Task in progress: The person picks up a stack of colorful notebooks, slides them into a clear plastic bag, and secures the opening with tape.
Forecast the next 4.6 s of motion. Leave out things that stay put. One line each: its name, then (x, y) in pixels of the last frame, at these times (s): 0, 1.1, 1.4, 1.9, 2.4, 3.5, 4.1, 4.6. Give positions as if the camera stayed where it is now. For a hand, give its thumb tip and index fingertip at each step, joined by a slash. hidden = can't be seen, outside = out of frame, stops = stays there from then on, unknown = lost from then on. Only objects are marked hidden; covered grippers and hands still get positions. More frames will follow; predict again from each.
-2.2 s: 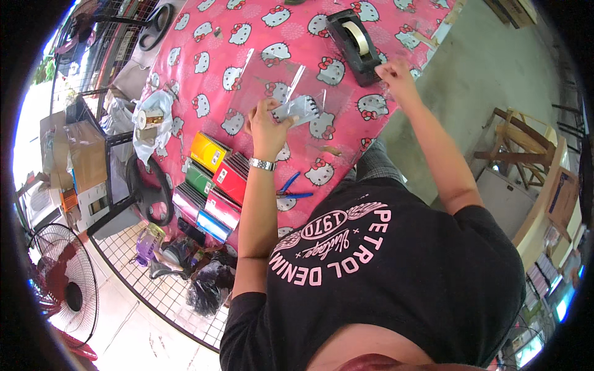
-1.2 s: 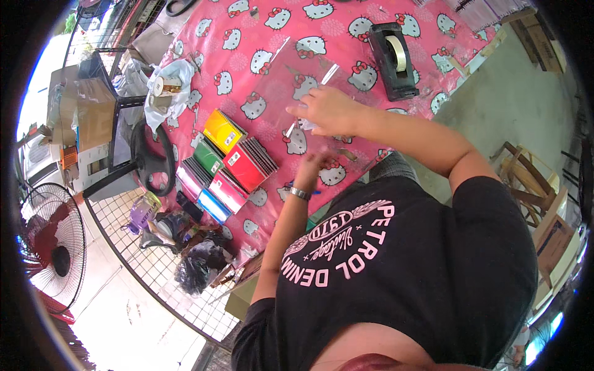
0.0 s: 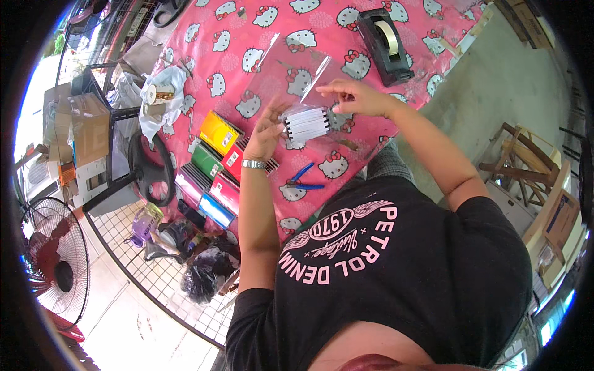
plastic-wrapped bundle of spiral notebooks: (305, 123) (305, 125) (309, 125) (304, 120) (309, 118) (308, 120) outside outside
left hand: (289, 125)/(288, 98) (289, 124)/(290, 110) (294, 134)/(297, 119) (301, 134)/(297, 129) (305, 128)/(295, 121) (298, 121)/(290, 109) (276, 79)/(282, 74) (270, 122)/(272, 117)
right hand: (330, 115)/(316, 99) (308, 115)/(301, 108) (322, 124)/(305, 113) (319, 127)/(306, 113) (389, 60)/(396, 55) (313, 107)/(315, 102) outside outside

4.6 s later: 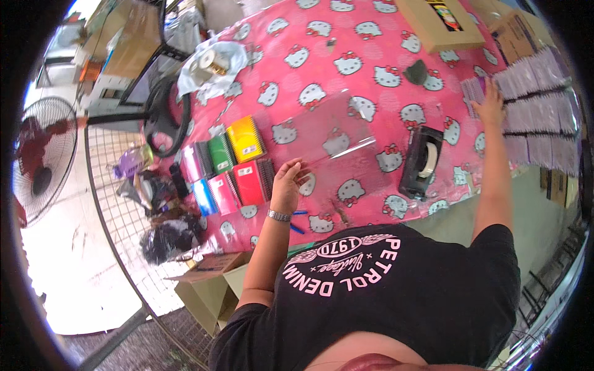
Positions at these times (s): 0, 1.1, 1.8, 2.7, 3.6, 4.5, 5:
stack of spiral notebooks with blue cover: hidden (207, 151) (182, 160) (249, 220) (232, 236) (245, 230) (334, 179)
left hand: (295, 164)/(299, 160) (206, 160)/(201, 158) (176, 169)/(179, 163) (241, 226)/(245, 217) (214, 245)/(220, 231) (222, 241)/(240, 220) (331, 196)/(323, 165)
right hand: (473, 99)/(486, 76) (222, 139)/(231, 132) (180, 168)/(183, 153) (248, 178)/(261, 159) (215, 213)/(218, 189) (238, 227)/(238, 191) (338, 194)/(348, 166)

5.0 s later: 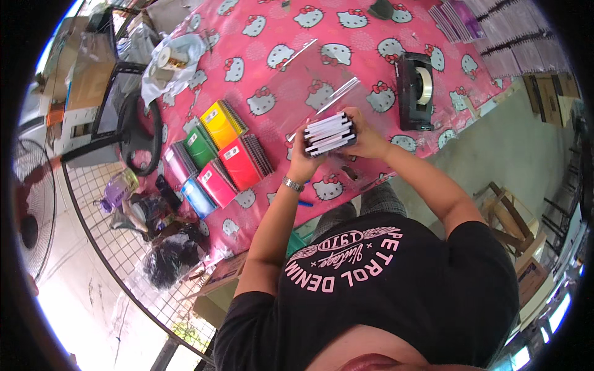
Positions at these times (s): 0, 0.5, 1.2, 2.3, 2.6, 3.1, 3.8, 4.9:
stack of spiral notebooks with blue cover: (329, 134) (330, 151) (320, 108) (316, 105) (318, 104) (317, 109) (319, 103) (321, 99)
clear plastic wrapping sheet: (311, 82) (311, 82) (311, 82) (311, 82) (317, 102) (317, 109) (319, 101) (321, 94)
left hand: (330, 153)/(313, 121) (338, 164)/(319, 132) (292, 106)/(285, 104) (330, 156)/(329, 152) (294, 132)/(291, 126) (347, 139)/(328, 116) (337, 131)/(328, 111) (310, 112)/(307, 109)
right hand: (338, 148)/(341, 112) (339, 155)/(338, 126) (338, 100)/(341, 99) (334, 119)/(339, 97) (346, 100)/(346, 93) (307, 97)/(300, 87) (297, 72)/(296, 73) (311, 146)/(310, 113)

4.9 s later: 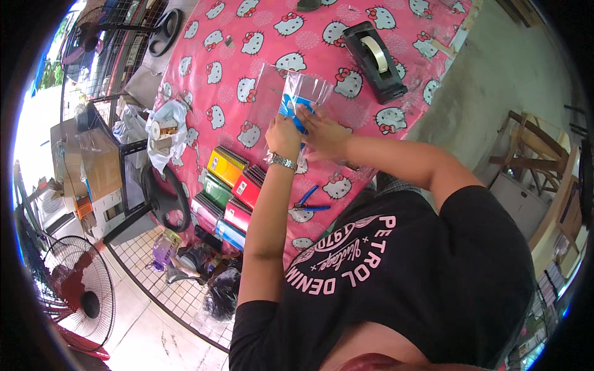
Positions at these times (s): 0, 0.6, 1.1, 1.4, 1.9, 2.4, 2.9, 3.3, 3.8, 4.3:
stack of spiral notebooks with blue cover: (296, 111) (294, 116) (291, 118) (293, 121) (295, 121) (301, 160) (302, 156) (294, 159) (293, 157) (292, 155)
clear plastic wrapping sheet: (299, 104) (296, 111) (294, 112) (294, 121) (297, 121) (300, 155) (300, 153) (292, 155) stops
left hand: (292, 126)/(289, 125) (302, 125)/(295, 126) (309, 131)/(291, 120) (312, 134)/(299, 124) (324, 131)/(305, 124) (288, 172)/(282, 156) (285, 156)/(284, 148) (306, 179)/(296, 159) (301, 171)/(294, 161) (296, 166)/(289, 158)
right hand: (306, 156)/(292, 128) (397, 85)/(399, 85) (317, 122)/(320, 124) (306, 120)/(303, 111) (284, 115)/(284, 107) (306, 118)/(306, 128) (300, 150)/(289, 145) (315, 168)/(307, 159) (308, 181)/(296, 176) (302, 156)/(282, 141)

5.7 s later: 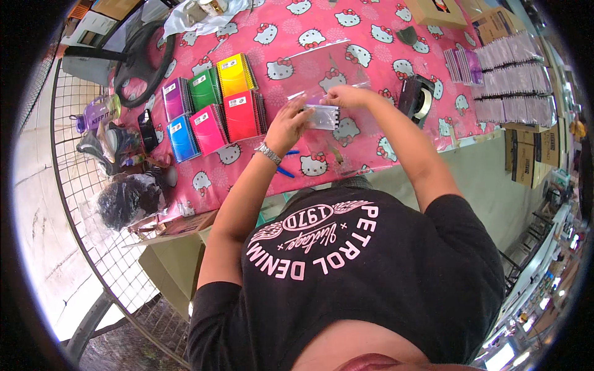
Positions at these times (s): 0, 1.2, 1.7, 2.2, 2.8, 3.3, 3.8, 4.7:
stack of spiral notebooks with blue cover: (321, 117) (311, 127) (312, 130) (312, 130) (308, 128) (314, 123) (310, 123) (311, 129)
clear plastic wrapping sheet: (321, 117) (312, 124) (312, 128) (313, 128) (308, 128) (314, 123) (310, 123) (311, 129)
left hand: (311, 124)/(311, 105) (280, 120)/(284, 100) (305, 122)/(310, 109) (299, 118)/(306, 112) (298, 138)/(302, 128) (302, 125)/(299, 118) (303, 125)/(303, 109) (304, 137)/(313, 109)
right hand: (320, 104)/(331, 100) (347, 123)/(339, 108) (320, 128)/(313, 113) (320, 122)/(318, 116) (314, 138)/(319, 133) (419, 126)/(421, 126) (379, 138)/(382, 138) (310, 148)/(312, 114)

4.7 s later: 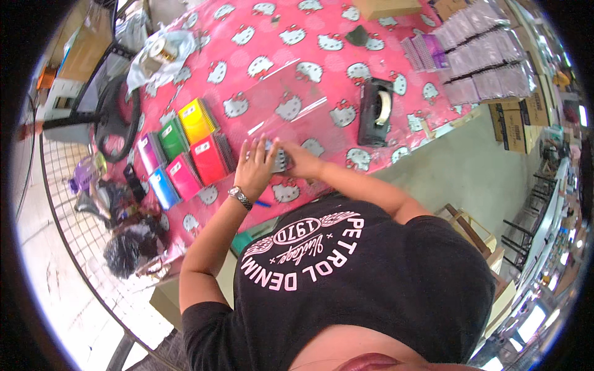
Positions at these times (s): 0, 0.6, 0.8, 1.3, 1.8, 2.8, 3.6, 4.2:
stack of spiral notebooks with blue cover: (276, 158) (430, 38) (446, 53) (434, 41) (440, 46) stops
clear plastic wrapping sheet: (276, 158) (430, 38) (446, 53) (434, 41) (440, 46) stops
stack of purple, green and yellow notebooks: hidden hidden hidden hidden (161, 135) (146, 157) (149, 166) (186, 183)
left hand: (272, 166)/(273, 139) (348, 80)/(330, 52) (302, 106)/(294, 97) (241, 141)/(241, 134) (148, 144)/(145, 144) (128, 154)/(134, 144) (142, 175)/(144, 168) (176, 183)/(178, 174)
right hand: (280, 175)/(275, 142) (444, 51)/(444, 57) (450, 60)/(452, 71) (446, 49)/(435, 54) (183, 123)/(194, 116) (127, 146)/(122, 134) (189, 118)/(202, 92) (206, 146)/(216, 124)

